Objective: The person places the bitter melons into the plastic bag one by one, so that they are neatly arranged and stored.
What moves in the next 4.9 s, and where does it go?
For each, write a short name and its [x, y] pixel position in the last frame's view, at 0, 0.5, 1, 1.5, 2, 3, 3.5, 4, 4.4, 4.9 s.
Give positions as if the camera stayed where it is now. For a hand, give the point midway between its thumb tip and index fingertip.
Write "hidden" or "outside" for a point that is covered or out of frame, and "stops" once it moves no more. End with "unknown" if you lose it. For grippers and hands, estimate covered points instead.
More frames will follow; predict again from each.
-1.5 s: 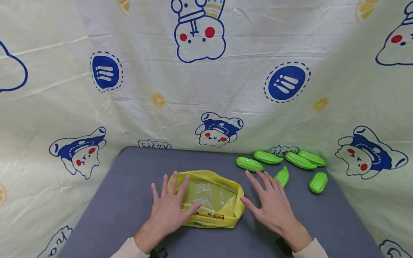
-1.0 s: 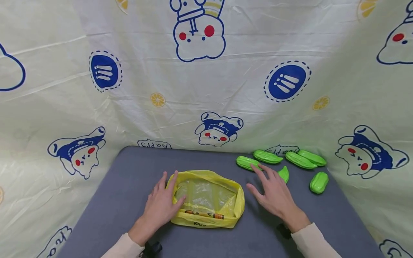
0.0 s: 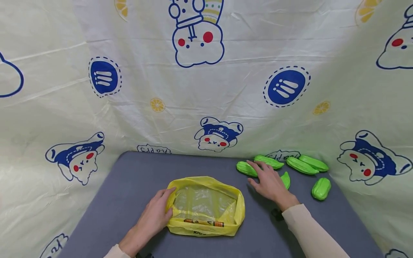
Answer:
green bitter melon: [248, 169] [248, 169] [248, 172] [249, 173] [247, 173] [243, 172] [236, 174] [230, 175] [223, 180] [209, 185]
right hand: [254, 169] [253, 169] [253, 171] [254, 172] [252, 171] [248, 169] [240, 171] [235, 172] [227, 177] [213, 182]

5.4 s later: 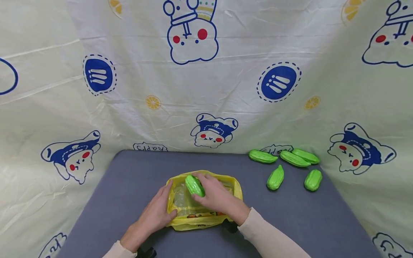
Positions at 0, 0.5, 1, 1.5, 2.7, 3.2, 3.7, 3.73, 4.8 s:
green bitter melon: [195, 188] [191, 193] [182, 197] stops
right hand: [200, 184] [194, 184] [194, 186] [196, 187] [229, 173] [252, 171] [263, 172] [264, 172] [274, 178]

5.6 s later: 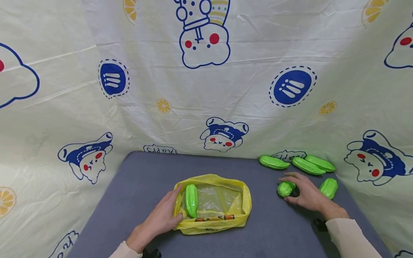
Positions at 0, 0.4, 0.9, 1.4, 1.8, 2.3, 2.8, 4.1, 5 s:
green bitter melon: [286, 188] [286, 188] [284, 186] [277, 188] [273, 186] [272, 188] [266, 187] [258, 187] [247, 189]
right hand: [286, 188] [285, 188] [282, 186] [279, 187] [276, 185] [275, 185] [271, 184] [262, 184] [251, 183]

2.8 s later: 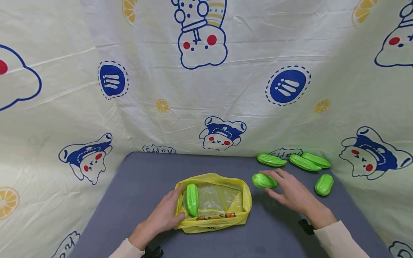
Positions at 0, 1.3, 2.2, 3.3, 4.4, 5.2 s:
green bitter melon: [265, 181] [257, 181] [247, 183] [234, 182] [227, 181] [223, 185]
right hand: [269, 181] [260, 181] [250, 180] [237, 179] [230, 175] [225, 174]

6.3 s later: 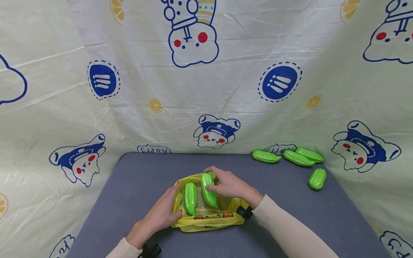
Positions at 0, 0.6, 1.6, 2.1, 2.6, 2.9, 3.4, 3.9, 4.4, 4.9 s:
green bitter melon: [209, 190] [202, 198] stops
right hand: [212, 179] [207, 187] [210, 187] [214, 183] [221, 181] [228, 175] [248, 163] [259, 160] [266, 157] [267, 156]

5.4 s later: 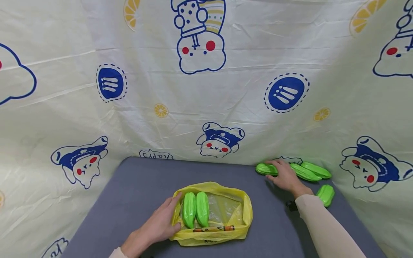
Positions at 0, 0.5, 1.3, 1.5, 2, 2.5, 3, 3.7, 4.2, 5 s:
green bitter melon: [267, 170] [267, 173] [270, 180] [269, 181] [263, 183] [258, 187] [254, 186] [247, 188] [240, 189] [233, 194]
right hand: [271, 169] [270, 172] [273, 179] [271, 179] [267, 180] [262, 183] [257, 182] [251, 183] [245, 182] [236, 183]

